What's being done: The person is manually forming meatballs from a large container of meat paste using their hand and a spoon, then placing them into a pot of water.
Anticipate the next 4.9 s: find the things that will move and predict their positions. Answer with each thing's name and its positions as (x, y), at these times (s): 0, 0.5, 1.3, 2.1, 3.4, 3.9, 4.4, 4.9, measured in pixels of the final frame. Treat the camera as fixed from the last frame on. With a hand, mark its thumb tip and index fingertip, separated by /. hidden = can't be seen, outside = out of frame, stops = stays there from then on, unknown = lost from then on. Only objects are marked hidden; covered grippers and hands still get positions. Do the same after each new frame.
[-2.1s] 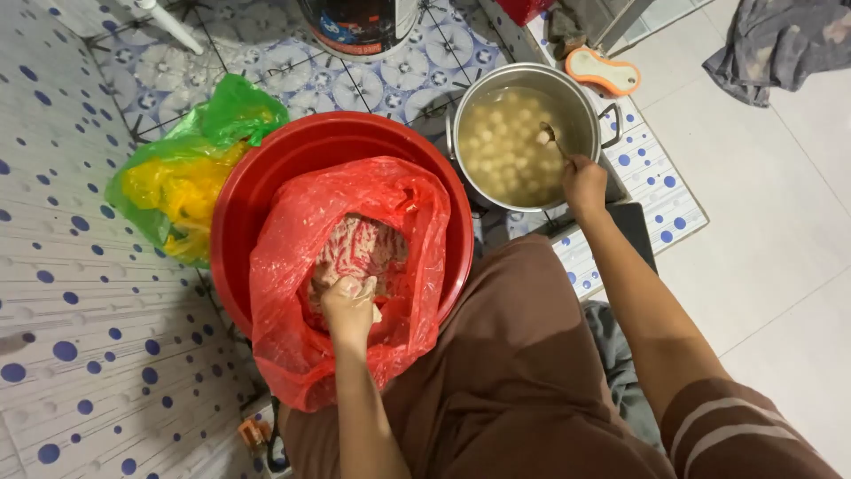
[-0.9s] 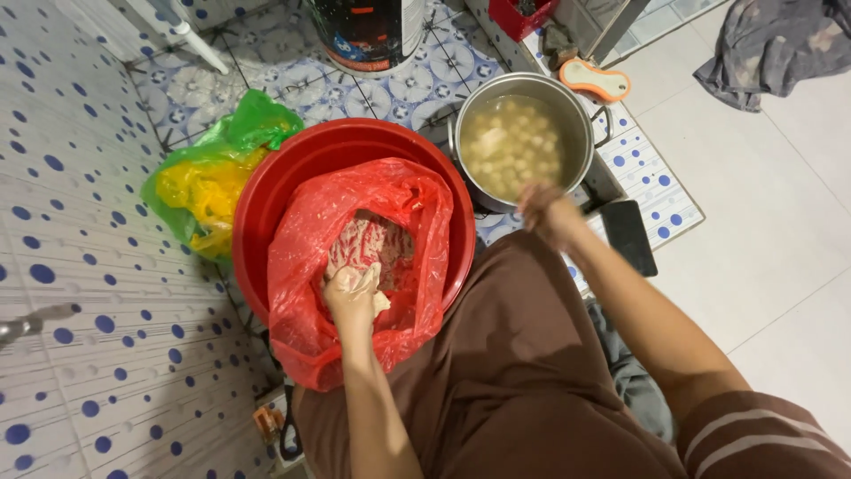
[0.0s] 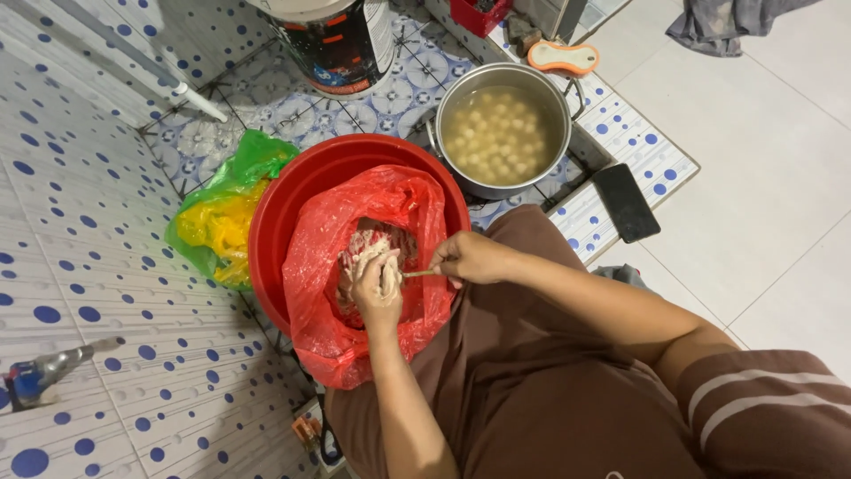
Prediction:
metal spoon: (416, 274) (426, 234) (436, 204) (431, 204) (433, 206) (377, 249) (355, 280) (381, 288)
pale meatball: hidden hidden hidden hidden (343, 285) (350, 287) (352, 290) (364, 286)
left hand: (393, 259)/(399, 254) (335, 270)/(335, 270) (371, 268)/(358, 263) (373, 263)/(365, 263) (376, 264)/(362, 282) (372, 274)/(362, 270) (374, 276)/(368, 284) (379, 281)/(370, 279)
right hand: (441, 272)/(435, 277) (452, 238)/(445, 237) (458, 219)/(452, 213) (454, 219)/(449, 214) (456, 222)/(449, 218) (415, 260)/(402, 255) (395, 284)/(381, 282) (417, 289)/(407, 292)

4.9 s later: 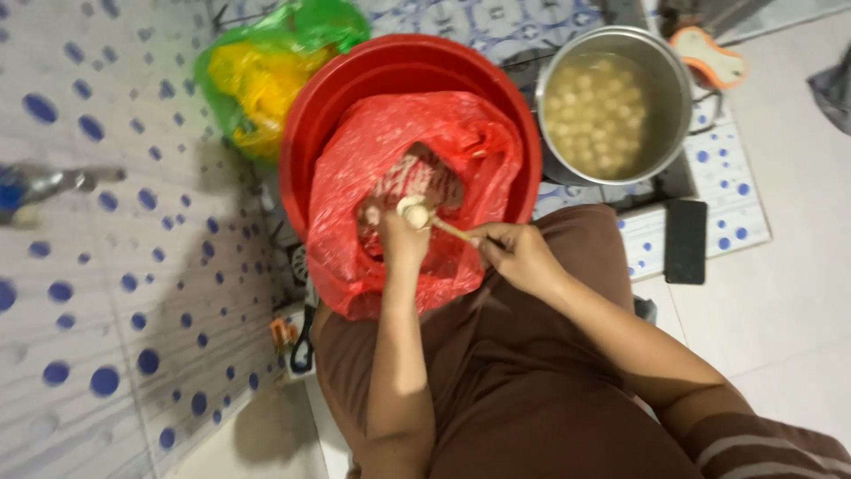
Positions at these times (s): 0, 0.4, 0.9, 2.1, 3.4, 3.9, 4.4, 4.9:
metal spoon: (443, 226) (567, 170) (652, 140) (462, 231) (445, 243) (448, 227) (446, 223) (441, 248)
pale meatball: (416, 216) (548, 151) (641, 129) hidden hidden hidden hidden hidden
left hand: (426, 216)/(416, 209) (436, 213)/(429, 219) (436, 214)/(431, 226) (410, 199)/(402, 201) (396, 194)/(390, 197) (378, 184)/(402, 181) (393, 189)/(414, 189) (383, 188)/(404, 186)
right hand: (480, 244)/(468, 242) (592, 198)/(582, 192) (665, 166)/(661, 159) (489, 254)/(477, 245) (474, 269)/(461, 256) (493, 265)/(470, 242) (490, 250)/(470, 233) (483, 271)/(465, 257)

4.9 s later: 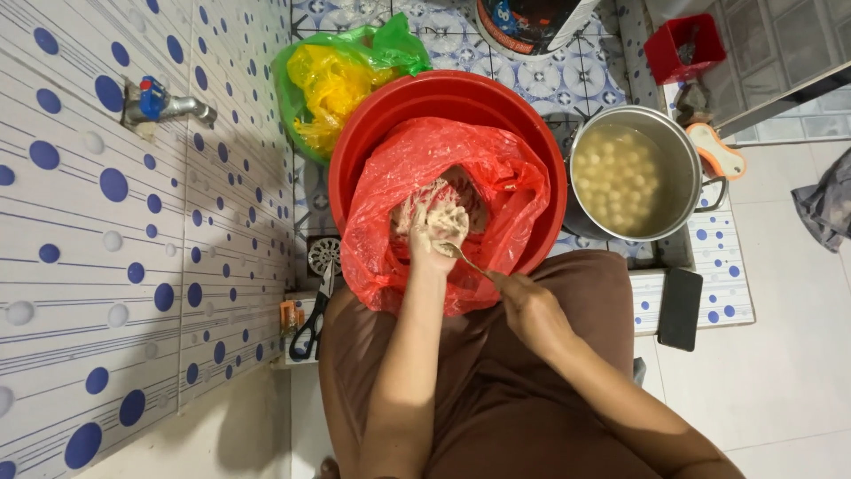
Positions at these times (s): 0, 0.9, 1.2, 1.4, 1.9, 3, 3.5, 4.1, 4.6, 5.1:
metal spoon: (468, 262) (545, 206) (561, 201) (559, 202) (554, 205) stops
left hand: (416, 201)/(437, 204) (474, 209)/(461, 207) (486, 224)/(464, 224) (471, 213)/(465, 222) (483, 227)/(469, 231) (469, 214)/(473, 232) (487, 227)/(473, 235) (489, 232)/(478, 228) (490, 224)/(478, 223) (498, 233)/(472, 239)
right hand: (503, 292)/(489, 276) (565, 238)/(559, 229) (577, 232)/(573, 221) (570, 233)/(568, 222) (566, 237)/(562, 225) stops

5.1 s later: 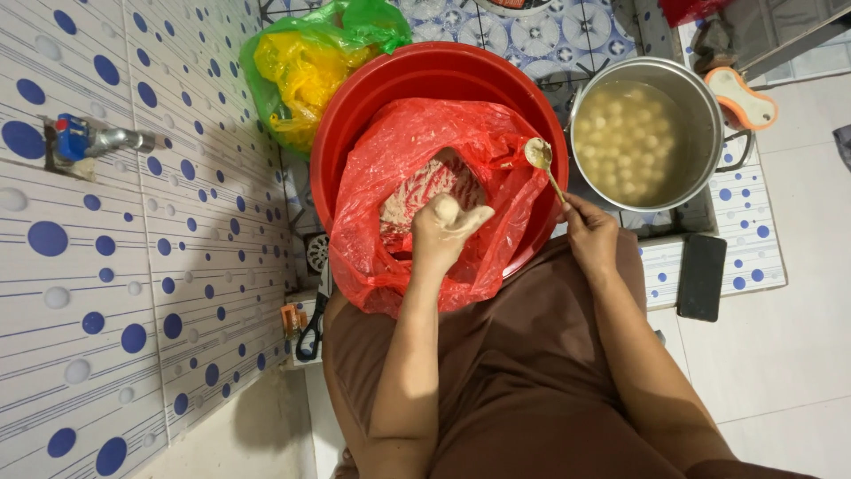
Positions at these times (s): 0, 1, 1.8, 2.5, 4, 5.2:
metal spoon: (549, 174) (483, 209) (561, 194) (638, 179) (490, 267) (478, 266)
pale meatball: (445, 208) (447, 210) (547, 172) (628, 158) (618, 164) (618, 164)
left hand: (493, 211)/(467, 220) (481, 216)/(470, 212) (458, 220)/(450, 219) (467, 219)/(458, 220) (407, 192)/(447, 181) (391, 209)/(454, 191)
right hand: (566, 207)/(561, 195) (525, 242)/(508, 232) (587, 232)/(576, 238) (647, 210)/(644, 202) (533, 302)/(515, 288) (501, 294)/(487, 281)

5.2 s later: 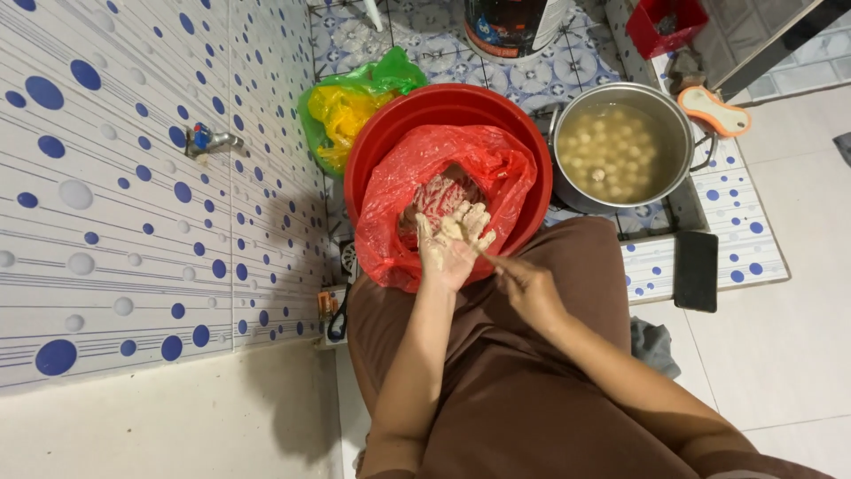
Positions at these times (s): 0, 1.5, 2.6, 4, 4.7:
metal spoon: (477, 249) (555, 211) (554, 205) (551, 197) (549, 198)
left hand: (411, 214)/(462, 200) (451, 235)/(442, 230) (429, 245)/(418, 225) (439, 201)/(426, 218) (446, 226)/(436, 217)
right hand: (498, 272)/(485, 261) (580, 241)/(568, 226) (580, 237)/(569, 222) (575, 231)/(566, 214) (572, 230)/(564, 214)

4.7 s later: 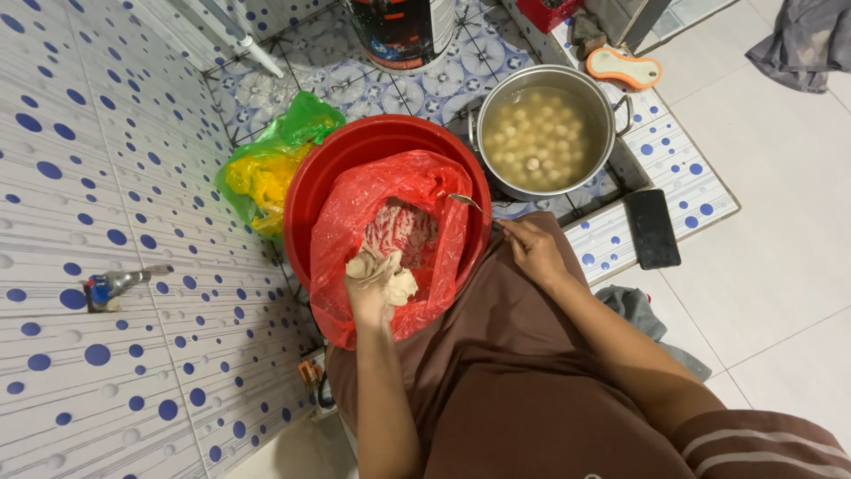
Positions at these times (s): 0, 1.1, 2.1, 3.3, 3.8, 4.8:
metal spoon: (480, 209) (479, 208) (464, 213) (389, 232) (399, 221) (422, 237)
pale meatball: hidden hidden hidden (376, 256) (385, 248) (402, 235)
left hand: (389, 266)/(375, 261) (391, 252)/(387, 248) (408, 247)/(393, 239) (411, 244)/(391, 236) (407, 245)/(392, 229) (414, 235)/(410, 235)
right hand: (512, 234)/(499, 222) (510, 231)/(495, 222) (494, 235)/(482, 226) (439, 247)/(419, 243) (449, 237)/(430, 227) (458, 252)/(446, 249)

